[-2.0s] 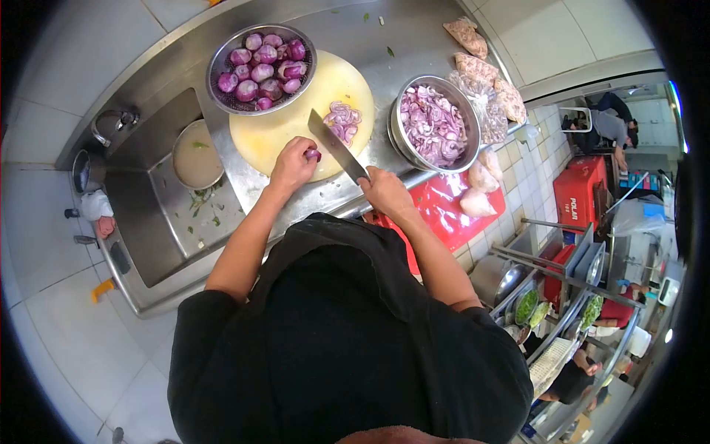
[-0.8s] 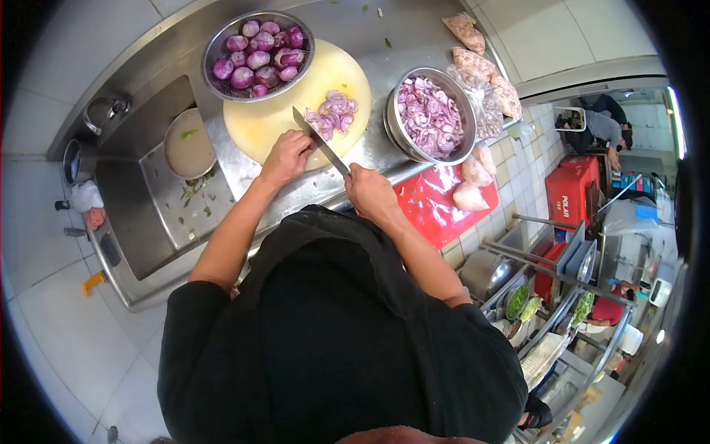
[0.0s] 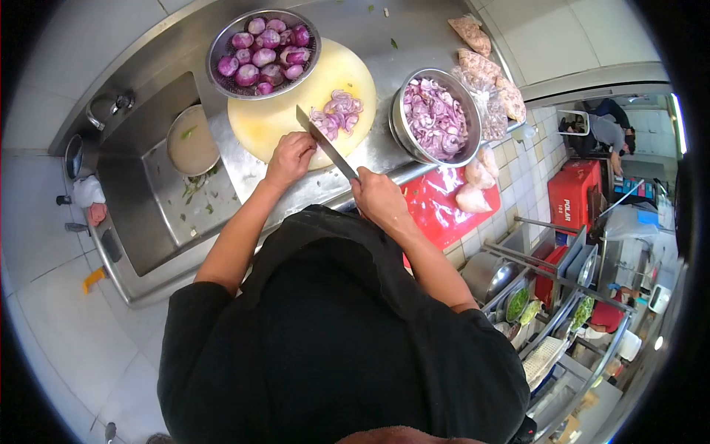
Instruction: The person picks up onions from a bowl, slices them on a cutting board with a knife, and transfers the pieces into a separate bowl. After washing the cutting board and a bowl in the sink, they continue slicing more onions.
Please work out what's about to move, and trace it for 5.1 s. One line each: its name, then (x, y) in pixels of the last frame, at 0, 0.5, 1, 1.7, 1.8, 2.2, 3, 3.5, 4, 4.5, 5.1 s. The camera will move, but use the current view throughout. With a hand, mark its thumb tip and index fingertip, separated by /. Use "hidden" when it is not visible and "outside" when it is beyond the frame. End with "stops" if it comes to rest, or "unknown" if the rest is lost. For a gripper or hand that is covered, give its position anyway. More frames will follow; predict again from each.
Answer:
steel cleaver: (328, 147) (325, 150) (330, 150) (338, 136) (337, 139) (329, 143) (329, 143) (331, 136) (334, 139) (327, 140) (327, 144)
peeled red onion: (264, 88) (264, 88) (247, 70) (310, 144) stops
left hand: (311, 150)/(312, 146) (311, 151)/(311, 146) (271, 88)/(256, 82) (312, 152)/(313, 136) (311, 152)/(310, 140) (308, 153)/(313, 146) (309, 151)/(311, 146) stops
right hand: (354, 183)/(361, 184) (351, 183)/(358, 183) (359, 173)/(366, 173) (359, 168)/(366, 168) (358, 175)/(367, 174) (354, 177)/(361, 175) (356, 178)/(362, 179) (359, 166)/(365, 165) (355, 174)/(361, 173) (351, 175)/(359, 173) (352, 178)/(357, 178)

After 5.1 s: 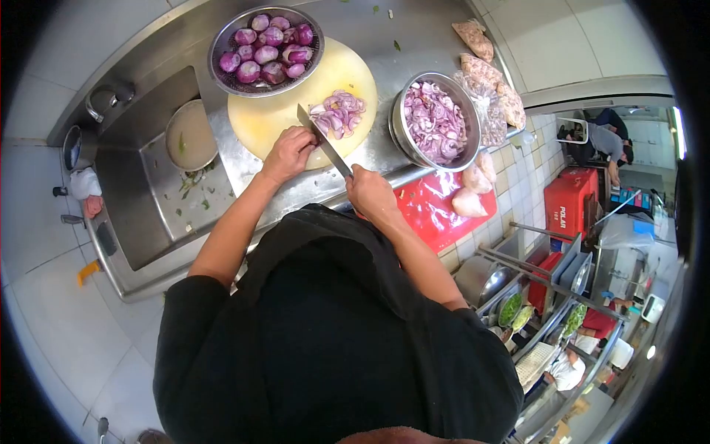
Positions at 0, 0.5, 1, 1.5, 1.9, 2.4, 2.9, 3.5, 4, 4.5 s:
steel cleaver: (326, 144) (326, 145) (329, 147) (335, 138) (370, 145) (414, 177) (355, 130) (343, 154) (432, 160) (487, 155)
pile of red onion slices: (339, 113) (339, 113) (339, 113) (339, 113) (349, 105) (335, 128) (336, 125) (337, 113) (441, 102) hidden
left hand: (312, 148)/(313, 142) (311, 148)/(313, 143) (308, 145)/(309, 141) (307, 145)/(309, 140) (358, 169)/(364, 138) (394, 89)/(391, 80) (344, 147)/(325, 95) (344, 122)/(338, 102) (444, 116)/(443, 93) (411, 135)/(391, 139)
right hand: (350, 179)/(355, 179) (350, 179)/(356, 179) (357, 185)/(364, 185) (360, 173)/(369, 171) (395, 184)/(403, 167) (415, 217)/(425, 209) (368, 170)/(377, 165) (348, 173)/(349, 177) (430, 183)/(425, 180) (477, 189)/(475, 191)

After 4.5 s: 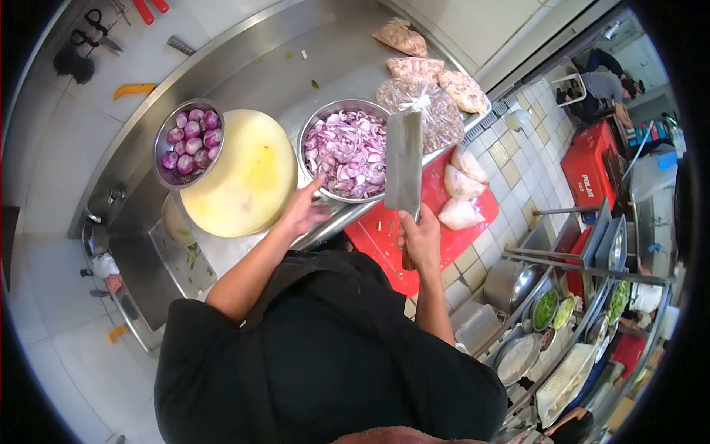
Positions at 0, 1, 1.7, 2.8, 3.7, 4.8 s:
steel cleaver: (404, 169) (351, 153) (288, 194) (254, 209) (262, 198) (248, 204)
peeled red onion: hidden hidden (204, 138) (247, 209) stops
left hand: (322, 176)/(318, 184) (209, 155)/(206, 148) (208, 142)/(202, 133) (246, 217)/(243, 208) (247, 214)/(243, 204) (241, 210)/(239, 205)
right hand: (402, 212)/(403, 214) (354, 203)/(357, 203) (305, 226)/(320, 223) (280, 234)/(291, 233) (286, 221)/(296, 219) (273, 230)/(284, 228)

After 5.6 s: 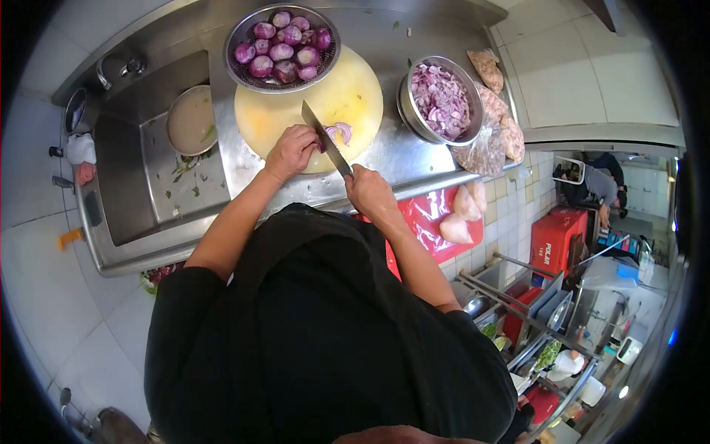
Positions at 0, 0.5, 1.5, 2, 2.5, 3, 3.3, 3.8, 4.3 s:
steel cleaver: (328, 142) (327, 144) (339, 151) (340, 150) (333, 165) (339, 146) (333, 151) stops
peeled red onion: (307, 73) (307, 73) (307, 72) (318, 142) (310, 157) (316, 149) stops
left hand: (314, 146)/(316, 142) (315, 145)/(316, 144) (307, 72)/(307, 65) (316, 146)/(319, 131) (308, 161)/(307, 154) (315, 153)/(315, 145) stops
right hand: (348, 176)/(355, 179) (345, 179)/(353, 181) (357, 184)/(364, 186) (355, 182)/(362, 184) (354, 201)/(364, 202) (355, 178)/(362, 179) stops

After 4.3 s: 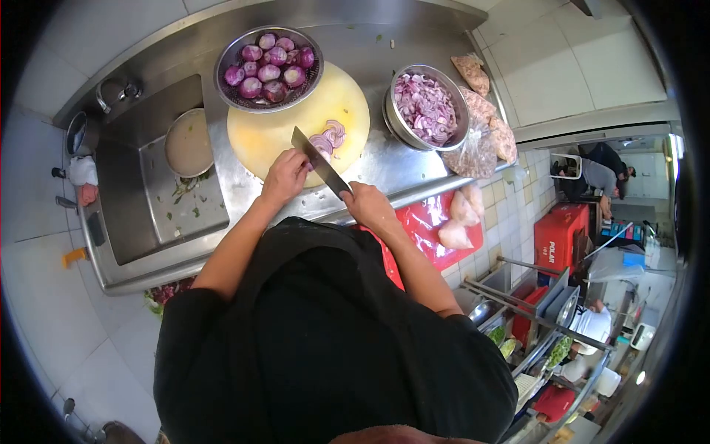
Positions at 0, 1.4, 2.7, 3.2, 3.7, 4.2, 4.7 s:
peeled red onion: hidden hidden (323, 124) (304, 167) (304, 165) (307, 159) (314, 161)
left hand: (306, 168)/(307, 162) (303, 163)/(303, 160) (330, 132)/(326, 123) (302, 174)/(301, 167) (302, 173)/(302, 166) (307, 168)/(303, 159) (312, 165)/(311, 162)

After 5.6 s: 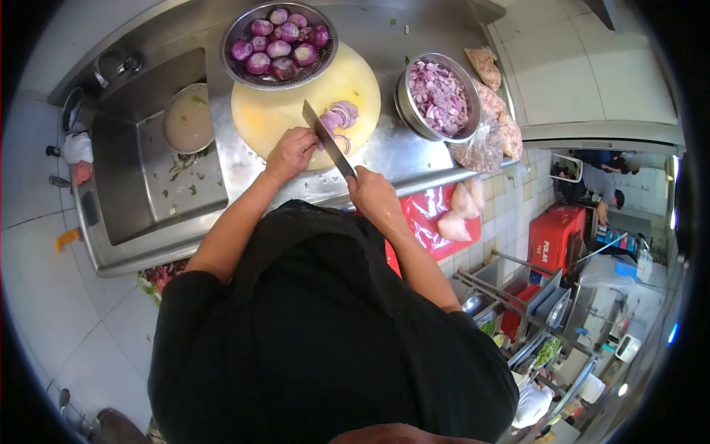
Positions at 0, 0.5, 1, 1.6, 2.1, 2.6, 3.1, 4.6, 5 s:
peeled red onion: (242, 49) (242, 49) (241, 47) (306, 144) (303, 149) (308, 147) (306, 146) (304, 143) (309, 148)
left hand: (315, 146)/(317, 141) (295, 95)/(294, 92) (261, 70)/(259, 59) (309, 157)/(308, 132) (302, 159)/(302, 142) (311, 156)/(310, 136) (299, 155)/(302, 149) (304, 147)/(298, 136) (303, 154)/(306, 148)
right hand: (350, 179)/(357, 180) (356, 171)/(364, 175) (354, 176)/(360, 179) (349, 176)/(356, 178) (345, 190)/(354, 191) (339, 166)/(347, 168) (341, 177)/(349, 176) (339, 162)/(349, 167) (338, 175)/(346, 176)

